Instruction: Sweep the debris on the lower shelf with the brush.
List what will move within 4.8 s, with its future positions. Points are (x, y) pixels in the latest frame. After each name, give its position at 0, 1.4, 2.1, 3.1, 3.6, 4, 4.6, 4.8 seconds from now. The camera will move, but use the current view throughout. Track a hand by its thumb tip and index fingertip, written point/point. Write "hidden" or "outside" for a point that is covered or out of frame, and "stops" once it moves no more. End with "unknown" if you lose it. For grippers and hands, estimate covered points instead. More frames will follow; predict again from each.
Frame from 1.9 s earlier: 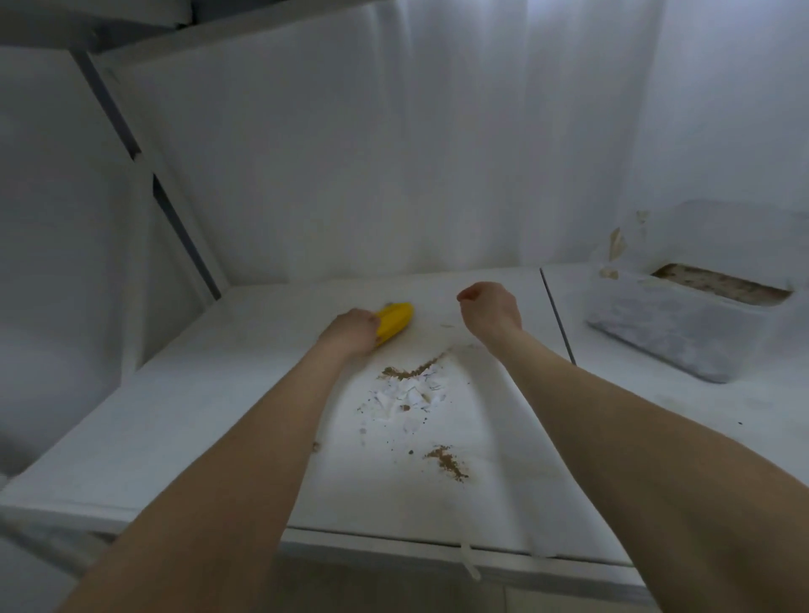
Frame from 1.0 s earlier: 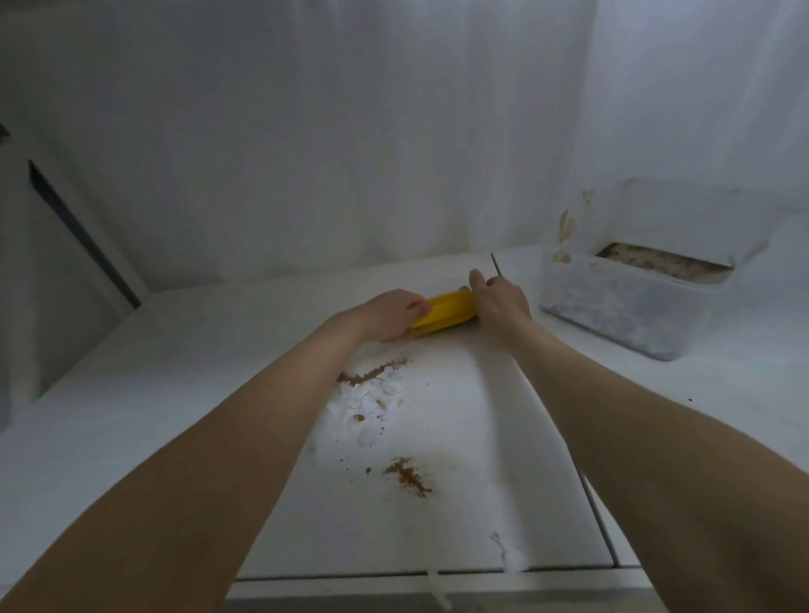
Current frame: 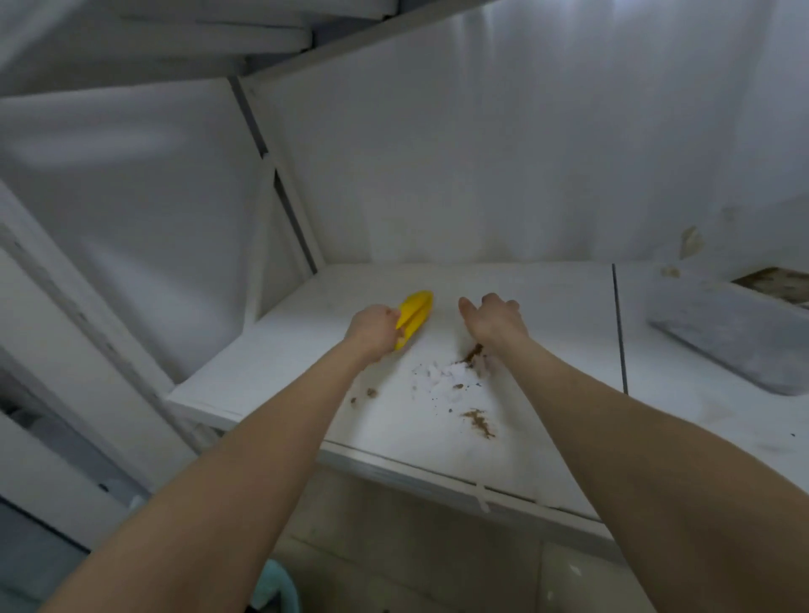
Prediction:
yellow scrub brush: (411, 320) (438, 360) (497, 352) (580, 311) (522, 326) (536, 330) (505, 338) (497, 334)
left hand: (392, 315)/(400, 338) (402, 361)/(406, 381) (473, 340)/(463, 363) (419, 340)/(422, 347) (413, 350)/(409, 355) (413, 361)/(417, 366) (416, 356)/(423, 347) (415, 357)/(412, 352)
right hand: (464, 297)/(488, 301) (459, 300)/(485, 305) (555, 373)/(558, 366) (592, 325)/(593, 323) (549, 339)/(542, 329) (549, 360)/(552, 334) (517, 368)/(509, 339) (503, 350)/(506, 334)

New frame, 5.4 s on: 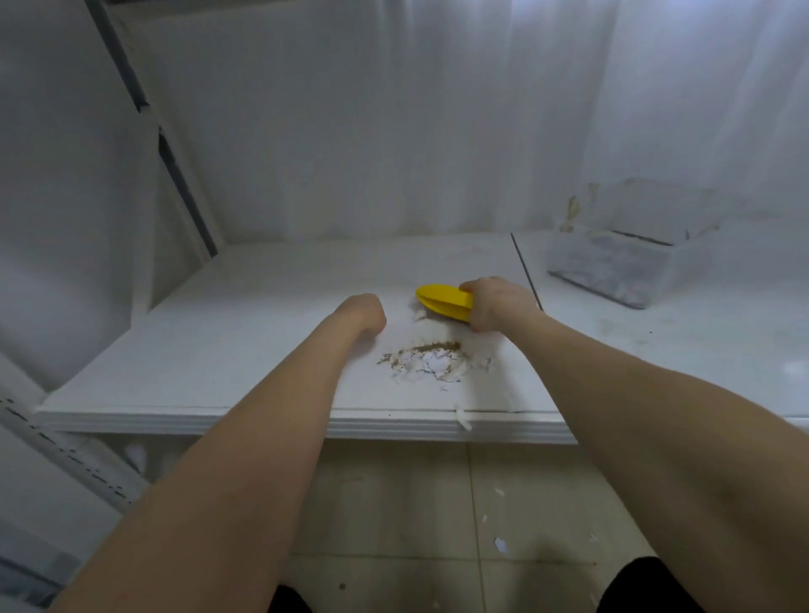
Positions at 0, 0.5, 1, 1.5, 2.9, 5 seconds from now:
clear plastic bin: (629, 244) (629, 244) (629, 244) (629, 244) (643, 225) outside
left hand: (366, 313)/(364, 315) (376, 303)/(374, 298) (407, 249)/(407, 234) (395, 175)/(401, 183) (576, 268)/(554, 272) outside
right hand: (471, 316)/(456, 288) (437, 293)/(454, 276) (481, 250)/(485, 258) (451, 182)/(450, 185) (630, 239)/(644, 269) (571, 471)/(599, 484)

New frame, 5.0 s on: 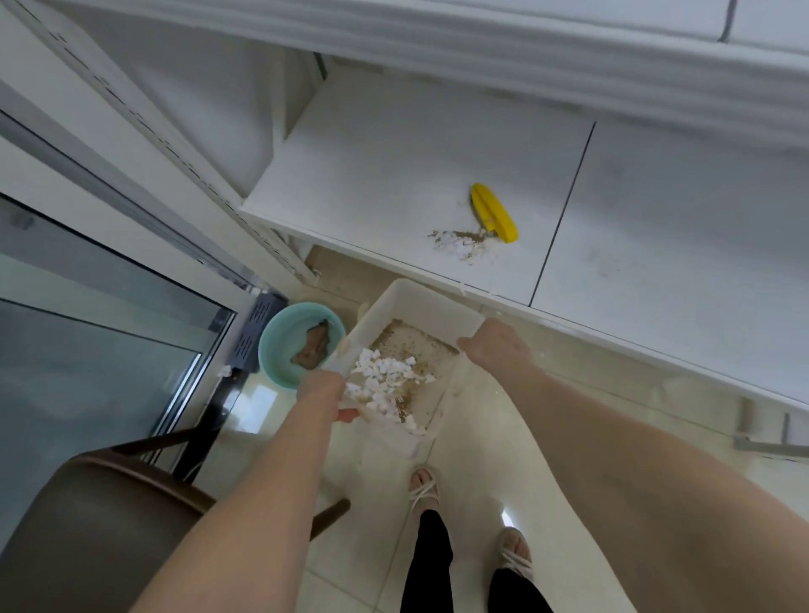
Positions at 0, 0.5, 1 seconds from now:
clear plastic bin: (402, 367) (423, 332) (437, 309)
right hand: (468, 341)/(476, 347) (484, 255)/(494, 233) (489, 223)/(497, 205)

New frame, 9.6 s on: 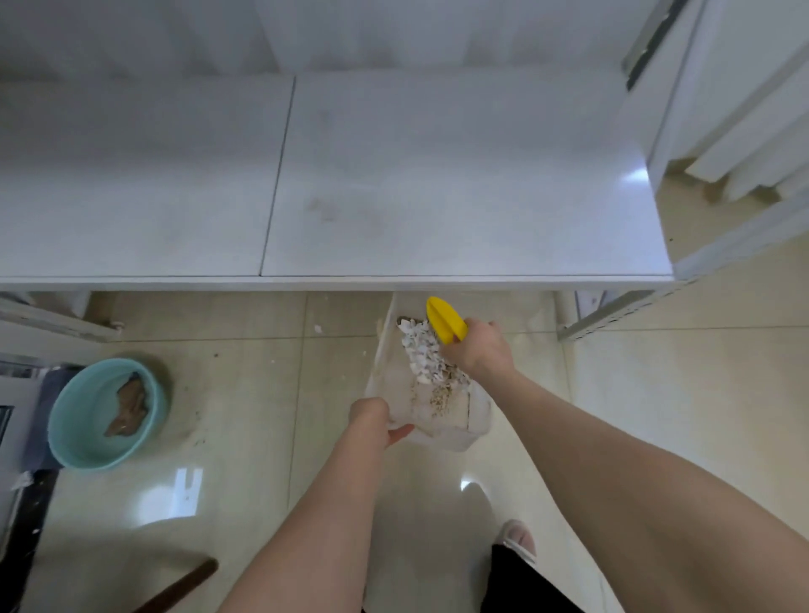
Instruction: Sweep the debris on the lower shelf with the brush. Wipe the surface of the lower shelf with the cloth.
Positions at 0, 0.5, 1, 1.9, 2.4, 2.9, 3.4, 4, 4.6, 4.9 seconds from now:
yellow scrub brush: (446, 322) (536, 352) (539, 357) (654, 262) (613, 232) (617, 241) (617, 241) hidden hidden hidden
clear plastic bin: (430, 373) (532, 364) (539, 368) (539, 368) (539, 368) (539, 368) hidden hidden hidden hidden
left hand: (398, 411)/(393, 405) (504, 391)/(502, 384) (518, 396)/(517, 395) (590, 290)/(609, 286) (550, 268)/(559, 268) (462, 266)/(467, 279) (128, 343)/(164, 329) outside outside (58, 404)/(65, 406)
right hand: (447, 345)/(455, 338) (531, 341)/(542, 358) (540, 347)/(540, 356) (651, 268)/(662, 292) (600, 248)/(634, 250) (521, 259)/(531, 240) (264, 301)/(272, 269) outside outside (69, 397)/(81, 382)

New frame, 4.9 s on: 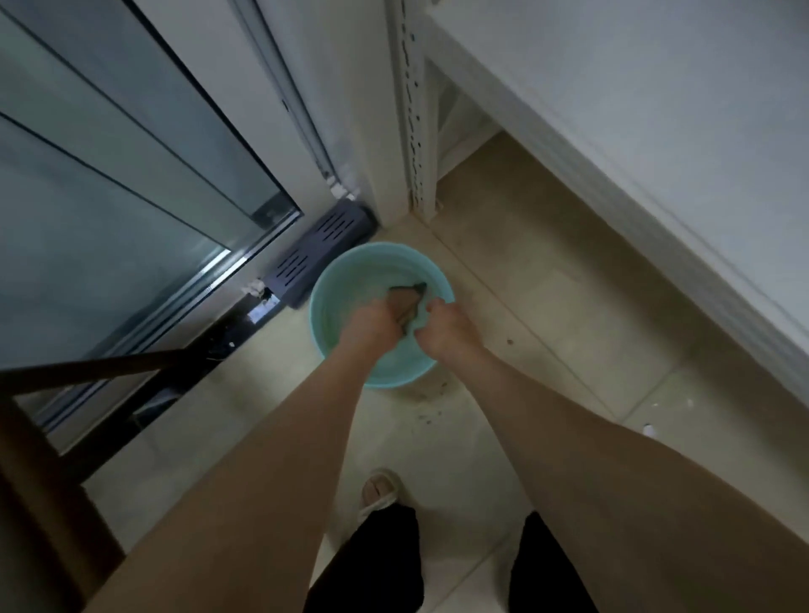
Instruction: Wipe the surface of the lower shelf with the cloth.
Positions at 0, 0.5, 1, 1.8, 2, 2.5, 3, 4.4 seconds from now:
brown cloth: (403, 306) (389, 325) (389, 329) (406, 302) (402, 296) (395, 285) (396, 290) (395, 249)
left hand: (402, 321)/(397, 321) (390, 332)/(382, 322) (388, 340)/(383, 315) (394, 278)/(398, 288) (390, 280)/(391, 273) (394, 261)/(400, 276) (395, 285)/(406, 291) (377, 234)/(385, 239)
right hand: (420, 325)/(431, 306) (400, 325)/(399, 306) (395, 332)/(398, 319) (391, 289)/(396, 302) (400, 277)/(399, 305) (399, 279)/(392, 312) (410, 268)/(407, 275) (401, 245)/(408, 260)

